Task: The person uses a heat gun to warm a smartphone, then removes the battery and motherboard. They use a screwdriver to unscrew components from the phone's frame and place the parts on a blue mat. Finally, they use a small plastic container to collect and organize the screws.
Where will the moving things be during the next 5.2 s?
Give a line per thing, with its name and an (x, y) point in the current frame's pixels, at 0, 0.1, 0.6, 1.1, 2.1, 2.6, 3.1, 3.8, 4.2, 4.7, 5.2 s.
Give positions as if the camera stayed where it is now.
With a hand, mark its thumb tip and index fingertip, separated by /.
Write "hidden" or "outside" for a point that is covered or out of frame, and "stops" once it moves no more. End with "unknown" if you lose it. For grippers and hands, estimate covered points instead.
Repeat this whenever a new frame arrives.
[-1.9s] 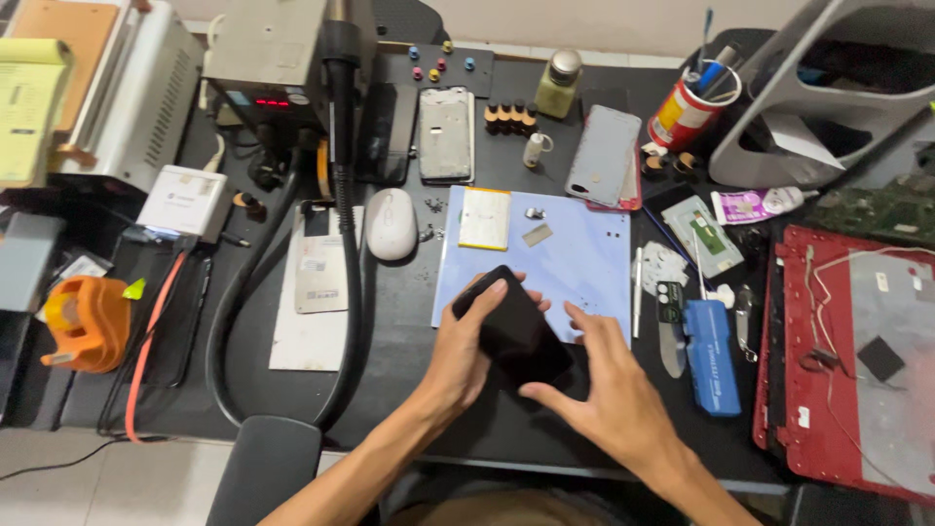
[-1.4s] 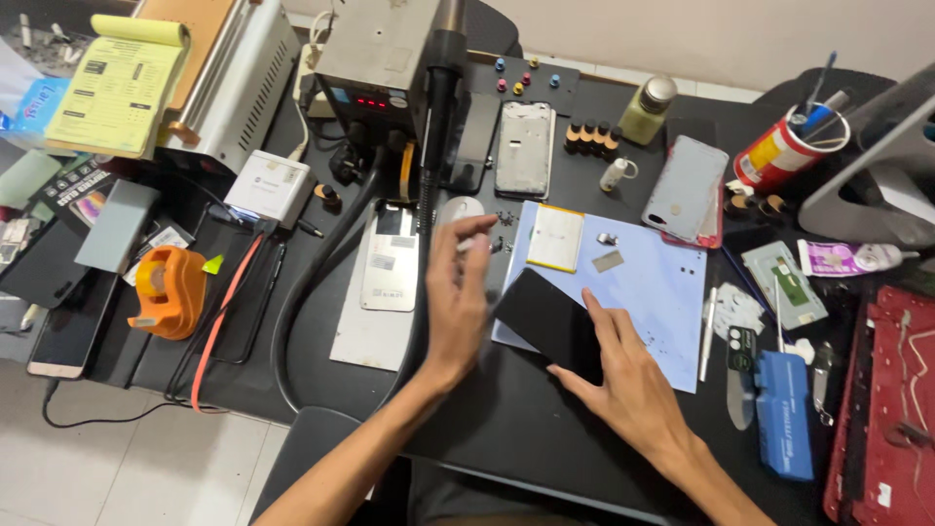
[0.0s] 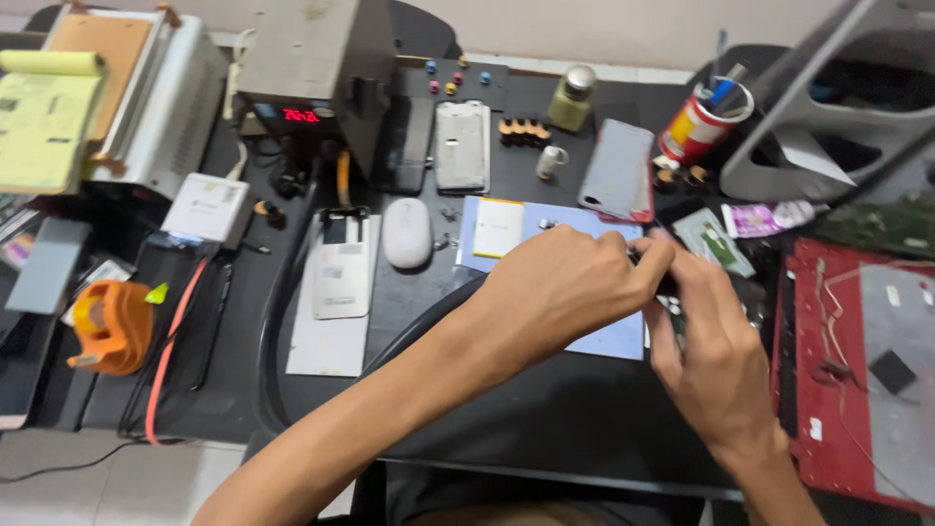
black heat gun with hose: (640, 254) (669, 263) (771, 282) (694, 270) (592, 307) (611, 320) (560, 283) (572, 296) (553, 264) (587, 308) (555, 284)
left hand: (618, 277)/(624, 250) (646, 277)/(659, 244) (711, 350)/(723, 287) (663, 335)/(691, 221) (634, 297)/(620, 274) (647, 335)/(632, 305) (601, 268)/(586, 249) (611, 271)/(593, 257) (596, 264)/(581, 254) (621, 287)/(605, 269) (593, 263)/(570, 246)
right hand: (653, 302)/(658, 251) (683, 298)/(683, 242) (784, 269)/(789, 239) (680, 303)/(684, 258) (674, 320)/(597, 299) (662, 309)/(588, 293) (664, 300)/(587, 294) (676, 321)/(626, 332) (569, 361)/(564, 382) (661, 317)/(576, 311) (548, 376)/(548, 336)

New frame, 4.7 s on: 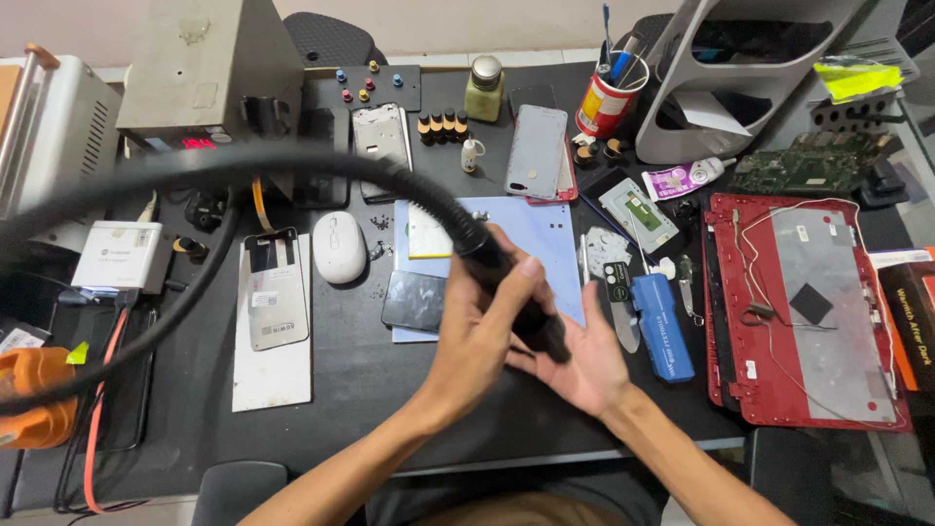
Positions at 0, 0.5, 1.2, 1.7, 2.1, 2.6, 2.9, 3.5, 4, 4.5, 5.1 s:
black heat gun with hose: (511, 292) (475, 274) (458, 264) (457, 246) (412, 237) (386, 238) (377, 246) (366, 263) (410, 273) (450, 295) (444, 292)
left hand: (529, 267)/(514, 252) (491, 249)/(468, 235) (487, 245)/(470, 225) (489, 241)/(475, 228) (441, 226)/(428, 214) (412, 220)/(394, 202) (400, 228)/(387, 212) (393, 254)/(385, 257) (440, 285)/(429, 290) (475, 311)/(466, 314) (471, 308)/(459, 313)
right hand: (594, 286)/(516, 296) (496, 365)/(489, 326) (523, 337)/(515, 313) (549, 307)/(544, 292) (504, 342)/(516, 288) (502, 352)/(514, 288) (511, 346)/(528, 273) (521, 335)/(535, 271) (521, 337)/(532, 276) (523, 333)/(533, 275) (519, 343)/(529, 277)

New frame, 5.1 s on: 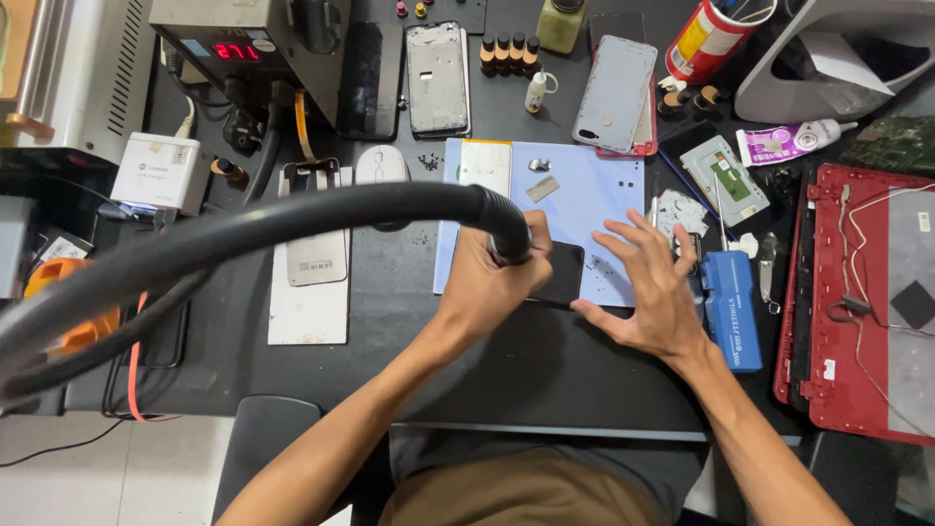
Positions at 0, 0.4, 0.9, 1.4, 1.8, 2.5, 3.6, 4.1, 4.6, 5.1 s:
black smartphone: (555, 273) (527, 265) (550, 262) (550, 262) (550, 262) (550, 262) (550, 262) (541, 256) (553, 253) (554, 245)
black heat gun with hose: (510, 245) (473, 220) (513, 235) (504, 230) (480, 219) (427, 189) (491, 176) (451, 143) (314, 97) (333, 102)
left hand: (538, 266)/(525, 271) (508, 235)/(498, 244) (550, 253)/(539, 258) (539, 246)/(526, 250) (511, 238)/(499, 243) (460, 193)/(454, 196) (521, 176)/(512, 170) (473, 135)/(461, 127) (341, 70)/(311, 72) (358, 76)/(330, 78)
right hand: (575, 307)/(598, 238) (558, 303)/(576, 237) (569, 294)/(586, 233) (575, 294)/(593, 235) (573, 300)/(594, 237) (570, 302)/(592, 237) (565, 305)/(589, 237) (550, 312)/(561, 246) (599, 258)/(598, 252) (599, 252)/(602, 242)

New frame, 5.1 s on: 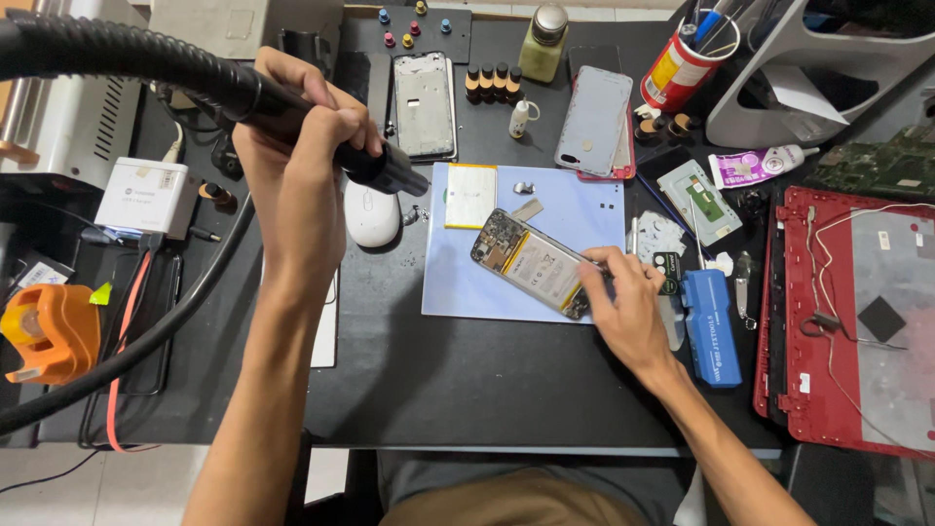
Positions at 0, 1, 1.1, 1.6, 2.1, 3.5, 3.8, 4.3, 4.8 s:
black smartphone: (535, 264) (483, 278) (483, 278) (483, 278) (483, 278) (483, 278) (483, 278) (516, 269) (542, 257)
black heat gun with hose: (324, 134) (497, 189) (489, 185) (442, 59) (279, 39) (301, 61) (307, 52) stops
white phone battery with yellow edges and printed label: (544, 270) (507, 274) (507, 274) (507, 274) (507, 274) (507, 274) (507, 274) (527, 276) (546, 269)
small phone motherboard: (497, 238) hidden hidden hidden (449, 237) (449, 237) (449, 237) (489, 239) (512, 218)
left hand: (348, 111)/(321, 112) (527, 242)/(543, 199) (512, 243)/(538, 202) (333, 285)/(340, 217) (196, 418)/(211, 363) (242, 410)/(214, 380) (248, 413)/(216, 400) (476, 251)/(459, 272) (482, 248)/(485, 230)
right hand: (580, 270)/(583, 261) (610, 267)/(536, 280) (550, 265)/(509, 281) (404, 185)/(403, 173) (287, 140)/(293, 136) (306, 149)/(320, 139) (401, 167)/(414, 132) (531, 325)/(550, 246) (528, 314)/(562, 261)

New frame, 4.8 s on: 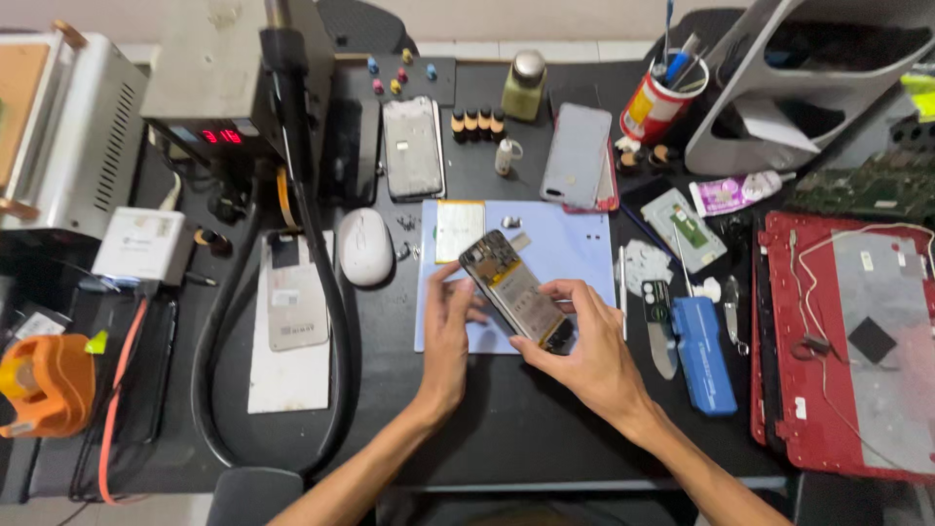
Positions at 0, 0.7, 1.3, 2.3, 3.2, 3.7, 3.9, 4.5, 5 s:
black smartphone: (519, 297) (475, 321) (483, 323) (470, 317) (474, 303) (462, 312) (487, 325) (497, 333) (518, 351)
white phone battery with yellow edges and printed label: (526, 305) (483, 328) (488, 332) (485, 323) (509, 332) (557, 295) (581, 185) (574, 151) (574, 151)
small phone motherboard: (489, 259) (465, 270) (480, 275) (464, 270) (461, 273) (446, 273) (477, 277) (495, 281) (520, 299)
left hand: (467, 284)/(470, 266) (450, 270)/(505, 299) (446, 274)/(506, 296) (430, 271)/(494, 293) (508, 304)/(502, 294) (487, 305)/(496, 290) (500, 324)/(525, 306) (457, 277)/(549, 317) (475, 296)/(551, 337)
right hand: (515, 348)/(546, 293) (501, 375)/(515, 341) (502, 381)/(499, 360) (520, 373)/(510, 369) (525, 347)/(521, 314) (582, 296)/(574, 276) (605, 194)/(600, 175) (604, 196)/(606, 175) (543, 332)/(552, 315)

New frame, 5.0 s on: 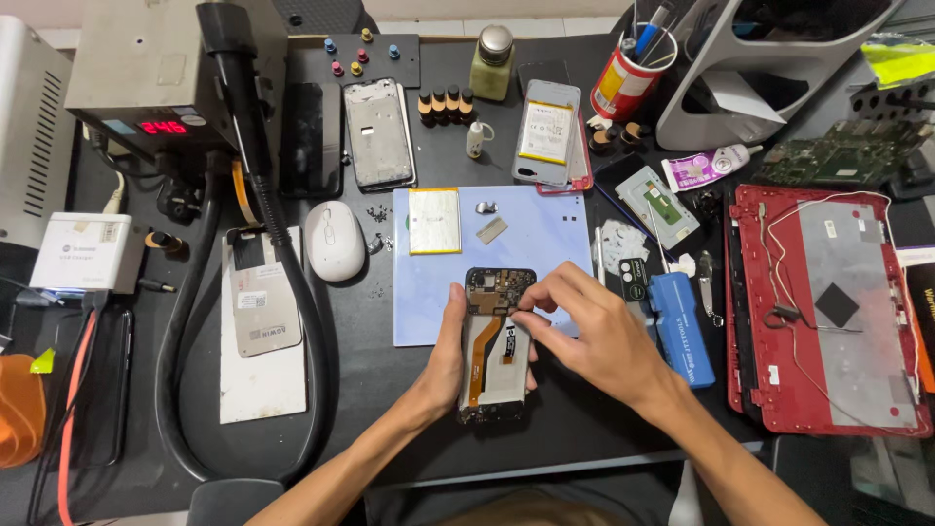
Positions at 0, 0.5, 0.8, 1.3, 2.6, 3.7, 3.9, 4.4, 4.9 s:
black smartphone: (497, 345) (497, 347) (500, 350) (503, 356) (522, 397) (531, 396) stops
small phone motherboard: (497, 291) (501, 298) (506, 303) (515, 309) (563, 244) (493, 295) (496, 301) stops
left hand: (449, 287)/(529, 325) (453, 290)/(534, 320) (460, 298)/(535, 330) (473, 300)/(538, 330) (531, 403)/(521, 360) (488, 300)/(489, 295) (495, 305)/(496, 299) (501, 311)/(504, 304) (498, 311)/(501, 307)
right hand: (521, 321)/(530, 303) (535, 305)/(540, 287) (538, 303)/(541, 287) (544, 309)/(548, 293) (592, 252)/(607, 230) (523, 303)/(526, 287) (520, 308)/(519, 291) (519, 316)/(520, 299) (526, 323)/(531, 306)

